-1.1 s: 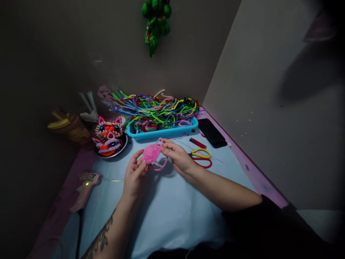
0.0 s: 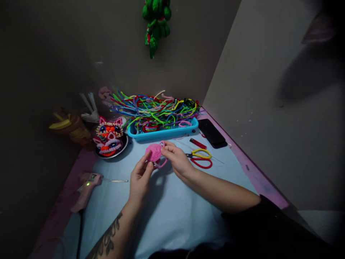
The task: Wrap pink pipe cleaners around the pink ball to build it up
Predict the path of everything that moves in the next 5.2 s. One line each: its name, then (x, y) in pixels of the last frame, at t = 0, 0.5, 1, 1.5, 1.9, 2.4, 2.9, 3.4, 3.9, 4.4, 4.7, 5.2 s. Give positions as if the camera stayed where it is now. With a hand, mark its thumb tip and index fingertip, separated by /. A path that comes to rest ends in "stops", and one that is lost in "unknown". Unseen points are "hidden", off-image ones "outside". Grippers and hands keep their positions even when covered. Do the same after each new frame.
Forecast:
pink pipe cleaner ball: (154, 152) (153, 152) (154, 153) (157, 144) (156, 146) (160, 146) (158, 151) (160, 159) (159, 173) (156, 164) (155, 175) (157, 185)
left hand: (152, 163)/(149, 152) (151, 162)/(147, 152) (152, 163)/(149, 152) (158, 163)/(154, 159) (158, 164)/(157, 165) (148, 162)/(149, 164) (138, 156)/(147, 158) (142, 159)/(143, 167) (147, 161)/(145, 168) (139, 154)/(148, 157) (139, 156)/(146, 155) (153, 164)/(152, 172)
right hand: (161, 148)/(162, 154) (161, 150)/(164, 155) (160, 151)/(160, 155) (164, 145)/(166, 147) (163, 148)/(162, 146) (164, 148)/(163, 145) (164, 150)/(160, 147) (166, 153)/(161, 151) (167, 162)/(164, 166) (165, 156)/(164, 161) (163, 169)/(164, 171) (161, 180)/(164, 180)

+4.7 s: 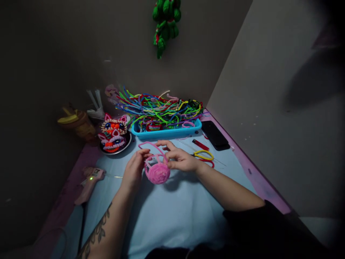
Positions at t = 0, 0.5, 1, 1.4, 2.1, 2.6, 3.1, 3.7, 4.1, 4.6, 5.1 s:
pink pipe cleaner ball: (158, 173) (160, 182) (162, 158) (163, 145) (154, 153) (155, 154) (159, 147) (155, 151) (149, 150) stops
left hand: (143, 153)/(150, 153) (156, 162)/(155, 169) (151, 156)/(154, 155) (146, 154)/(144, 152) (158, 160)/(146, 147) (157, 159)/(148, 147) (158, 158)/(149, 146) (159, 160)/(151, 149) (150, 156)/(143, 148) (144, 154)/(138, 147) (148, 155)/(142, 148)
right hand: (166, 167)/(167, 169) (165, 178)/(167, 179) (170, 150)/(170, 154) (170, 144)/(173, 148) (161, 152)/(163, 156) (161, 153)/(164, 157) (168, 144)/(165, 148) (162, 151)/(164, 156) (170, 144)/(172, 146) (167, 148)/(166, 148) (177, 139)/(175, 141)

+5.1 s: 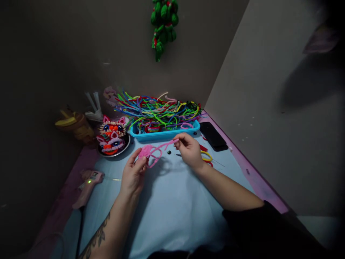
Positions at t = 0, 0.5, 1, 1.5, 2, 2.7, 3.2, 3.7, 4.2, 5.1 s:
pink pipe cleaner ball: (146, 152) (151, 153) (149, 153) (146, 152) (148, 153) (154, 153) (154, 154) (152, 153) (154, 154) (148, 153)
left hand: (147, 156)/(140, 149) (150, 158)/(145, 150) (149, 157)/(144, 150) (147, 157)/(140, 150) (150, 158)/(143, 151) (153, 160)/(149, 152) (155, 162)/(149, 152) (153, 161)/(147, 153) (156, 162)/(150, 153) (148, 156)/(141, 151)
right hand: (176, 140)/(174, 142) (164, 156)/(161, 159) (159, 157)/(158, 155) (159, 165)/(158, 156) (165, 194)/(163, 196) (164, 154)/(161, 156) (164, 153)/(162, 153) (160, 157)/(158, 157) (158, 157)/(159, 159) (191, 124)/(193, 126)

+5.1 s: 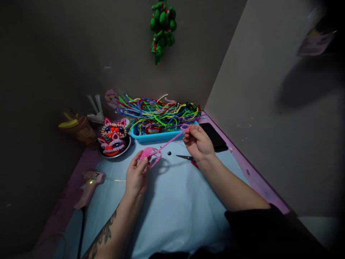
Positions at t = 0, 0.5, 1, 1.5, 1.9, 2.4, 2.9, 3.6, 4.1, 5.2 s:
pink pipe cleaner ball: (148, 154) (150, 154) (154, 154) (154, 154) (151, 152) (155, 155) (157, 147) (158, 148) (157, 150) (148, 153)
left hand: (148, 157)/(142, 152) (149, 158)/(145, 153) (153, 161)/(148, 155) (154, 162)/(150, 156) (149, 159)/(145, 153) (153, 161)/(149, 155) (146, 159)/(138, 154) (154, 161)/(156, 163) (158, 162)/(153, 158) (149, 158)/(143, 150)
right hand: (190, 125)/(192, 127) (159, 158)/(156, 156) (159, 157)/(163, 162) (159, 157)/(159, 159) (159, 155)/(161, 152) (162, 152)/(164, 153) (164, 148)/(165, 150) (165, 147)/(165, 147) (163, 148)/(163, 151) (158, 159)/(156, 156)

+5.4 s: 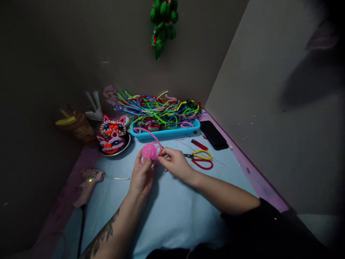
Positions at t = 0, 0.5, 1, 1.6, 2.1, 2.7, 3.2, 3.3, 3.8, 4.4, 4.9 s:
left hand: (151, 158)/(146, 149) (151, 158)/(147, 150) (151, 158)/(148, 149) (154, 158)/(152, 153) (156, 159)/(155, 153) (157, 160)/(146, 150) (154, 159)/(144, 149) (155, 159)/(146, 150) (155, 160)/(150, 152) (156, 162)/(148, 153) (158, 162)/(149, 152)
right hand: (158, 159)/(158, 160) (158, 160)/(157, 161) (157, 157)/(158, 157) (159, 155)/(160, 156) (160, 154)/(160, 154) (160, 153)/(161, 157) (160, 154)/(160, 153) (159, 155)/(159, 151) (156, 159)/(159, 157) (160, 152)/(162, 152) (162, 149)/(161, 155)

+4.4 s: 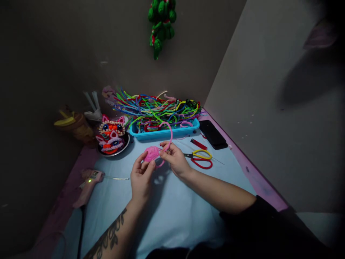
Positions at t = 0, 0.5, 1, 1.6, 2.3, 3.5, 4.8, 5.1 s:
pink pipe cleaner ball: (153, 153) (154, 152) (152, 152) (160, 144) (158, 143) (156, 147) (153, 153) (150, 153)
left hand: (155, 162)/(147, 153) (157, 162)/(148, 152) (154, 159)/(144, 152) (149, 157)/(151, 157) (161, 162)/(158, 157) (155, 161)/(146, 149) (154, 159)/(149, 151) (151, 158)/(145, 150)
right hand: (159, 152)/(161, 151) (161, 149)/(160, 155) (161, 151)/(159, 155) (166, 145)/(166, 143) (164, 146)/(165, 146) (163, 146)/(165, 150) (157, 155)/(161, 160) (170, 139)/(169, 135)

